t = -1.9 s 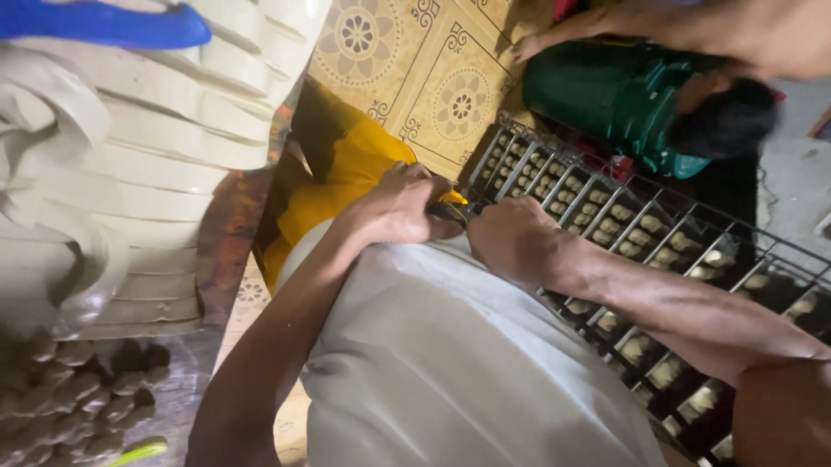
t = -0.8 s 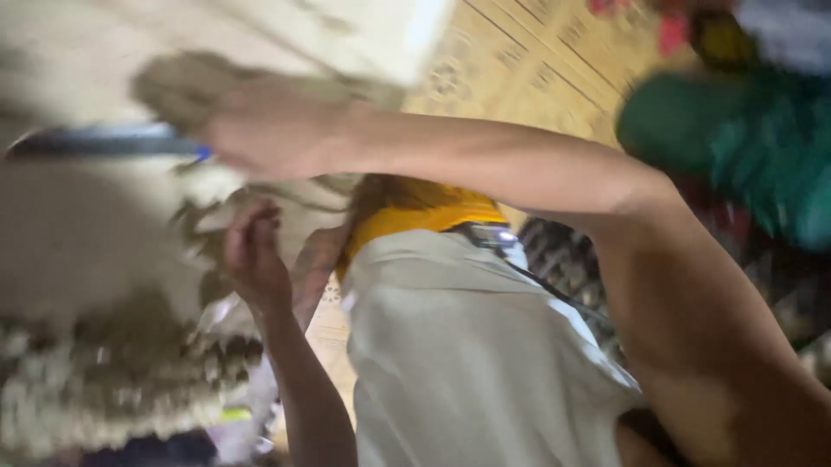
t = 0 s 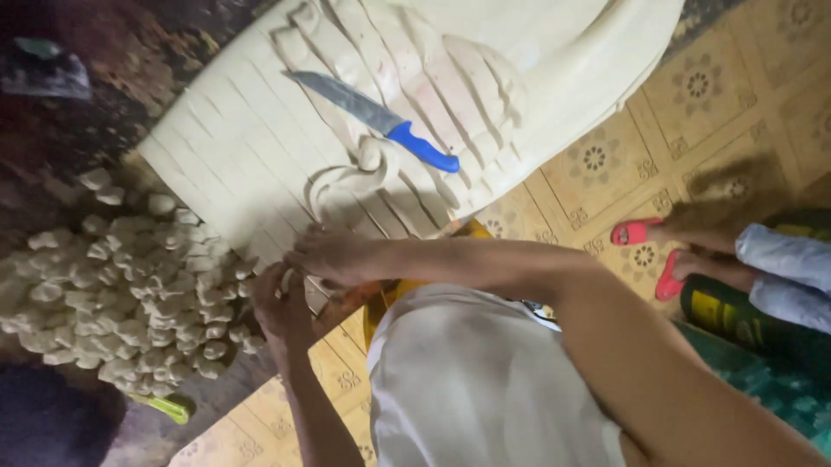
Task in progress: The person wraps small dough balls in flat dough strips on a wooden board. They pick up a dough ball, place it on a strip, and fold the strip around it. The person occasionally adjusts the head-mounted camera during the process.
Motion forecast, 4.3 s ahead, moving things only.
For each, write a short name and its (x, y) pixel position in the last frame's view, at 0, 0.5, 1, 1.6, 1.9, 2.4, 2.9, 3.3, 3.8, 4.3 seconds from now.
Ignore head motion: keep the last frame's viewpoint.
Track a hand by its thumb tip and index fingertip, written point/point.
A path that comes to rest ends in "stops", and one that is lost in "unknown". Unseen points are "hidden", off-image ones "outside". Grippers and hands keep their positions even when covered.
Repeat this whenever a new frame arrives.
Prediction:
long dough strip: (340, 185) (325, 186) (322, 193) (321, 188) (317, 208) (328, 213) (326, 196) (332, 195) (333, 189) (332, 198)
left hand: (298, 275)/(286, 264) (247, 261)/(281, 271) (217, 294)/(184, 291) (275, 297)/(294, 308) (213, 297)/(237, 303) (314, 291)/(301, 298) (212, 298)/(178, 308) (259, 283)/(284, 294) (300, 294)/(290, 281) (238, 284)/(258, 289)
right hand: (320, 281)/(296, 259) (284, 278)/(287, 272) (256, 288)/(248, 292) (308, 312)/(270, 299) (287, 315)/(286, 306) (284, 308)/(265, 298) (250, 280)/(248, 283) (294, 298)/(289, 283) (294, 283)/(262, 283) (298, 309)/(300, 296)

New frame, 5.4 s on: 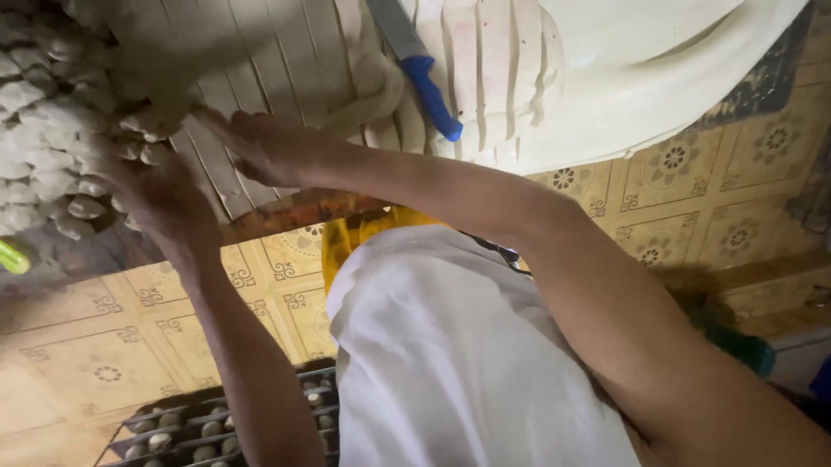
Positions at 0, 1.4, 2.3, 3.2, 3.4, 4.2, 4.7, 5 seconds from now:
long dough strip: (357, 110) (374, 110) (360, 106) (360, 117) (356, 116) (355, 131) (288, 179) (286, 179)
left hand: (178, 163)/(113, 142) (165, 114)/(156, 125) (235, 152)/(202, 128) (284, 172)/(273, 153) (249, 148)/(267, 176) (246, 143)/(264, 173) (268, 172)/(258, 161) (227, 148)/(244, 177)
right hand: (263, 193)/(260, 187) (252, 191)/(247, 177) (265, 153)/(228, 139) (284, 165)/(265, 153) (296, 175)/(282, 164) (295, 176)/(286, 164) (281, 174)/(254, 165) (281, 187)/(289, 185)

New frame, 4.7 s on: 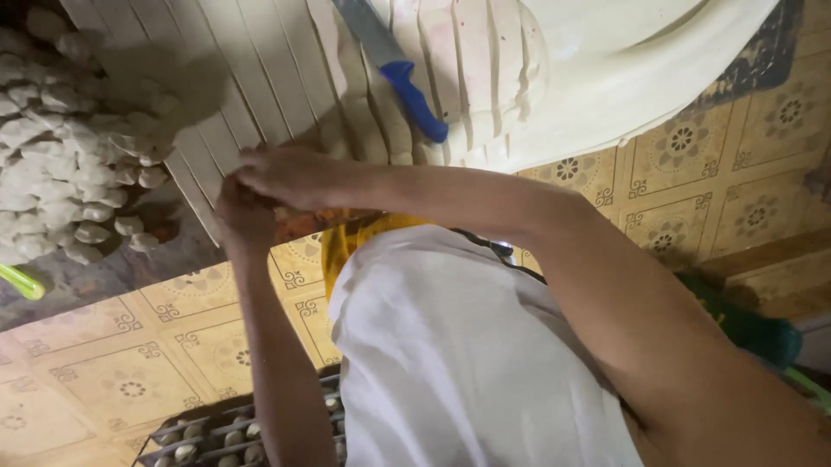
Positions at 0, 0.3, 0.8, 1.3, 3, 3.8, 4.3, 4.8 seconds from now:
left hand: (261, 189)/(250, 179) (218, 169)/(237, 195) (254, 182)/(268, 190) (148, 170)/(96, 166) (213, 205)/(192, 170) (143, 187)/(81, 186) (236, 192)/(257, 213) (252, 220)/(217, 200)
right hand: (270, 191)/(244, 183) (271, 203)/(279, 200) (278, 201)/(242, 172) (223, 187)/(196, 156) (267, 171)/(227, 162) (238, 237)/(225, 212) (252, 214)/(247, 198) (255, 237)/(215, 222)

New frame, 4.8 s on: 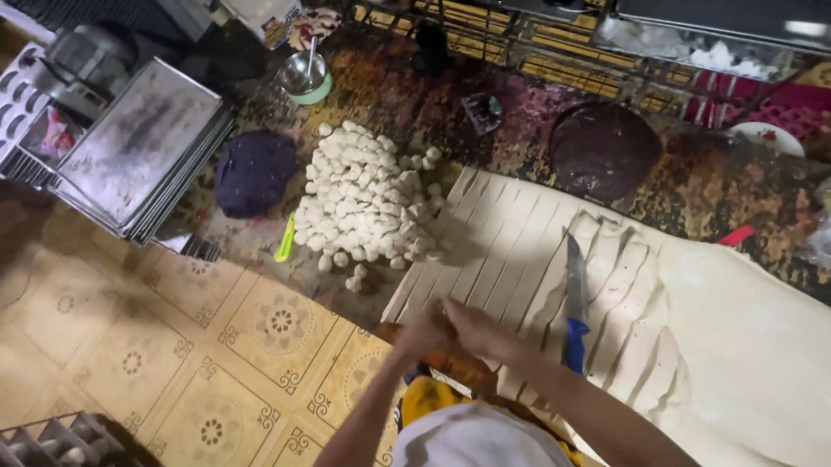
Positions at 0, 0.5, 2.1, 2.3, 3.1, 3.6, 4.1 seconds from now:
long dough strip: hidden hidden (514, 302) (507, 309) (467, 312) (420, 316) (488, 276)
left hand: (448, 324)/(441, 300) (418, 288)/(415, 296) (588, 232)/(599, 217) (579, 236)/(581, 225) (370, 311)/(371, 291) (393, 306)/(395, 295) (400, 280)/(399, 299)
right hand: (451, 331)/(441, 307) (434, 342)/(437, 338) (628, 279)/(639, 260) (608, 266)/(601, 258) (492, 335)/(503, 320) (498, 345)/(487, 328) (399, 313)/(398, 292)

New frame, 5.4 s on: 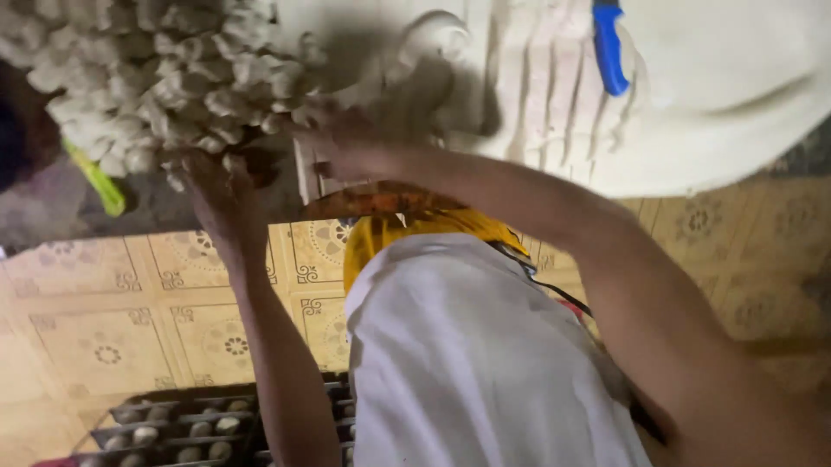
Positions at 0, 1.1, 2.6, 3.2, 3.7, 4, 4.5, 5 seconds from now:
long dough strip: (409, 65) (393, 92) stops
black and yellow handheld device: hidden hidden (506, 272) (500, 266) (491, 255) (497, 257) (584, 277) (572, 256)
left hand: (243, 165)/(184, 137) (558, 303)/(554, 312) (525, 267)/(519, 257) (512, 254)/(512, 239) (488, 233)/(491, 229) (500, 232)/(504, 234) (485, 262)/(495, 241) (524, 316)/(530, 309)

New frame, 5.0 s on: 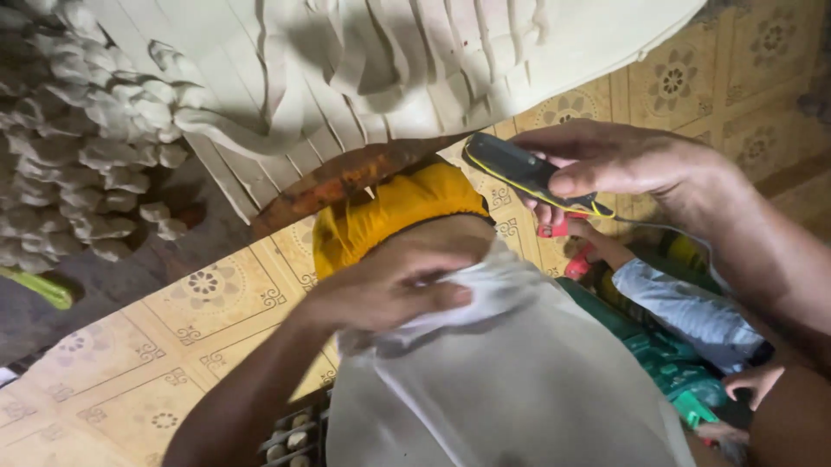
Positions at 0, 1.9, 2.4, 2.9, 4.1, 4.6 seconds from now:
left hand: (462, 279)/(482, 260) (395, 246)/(414, 210) (416, 310)/(424, 301) (334, 238)/(356, 211) (340, 266)/(364, 245) (365, 307)/(382, 290)

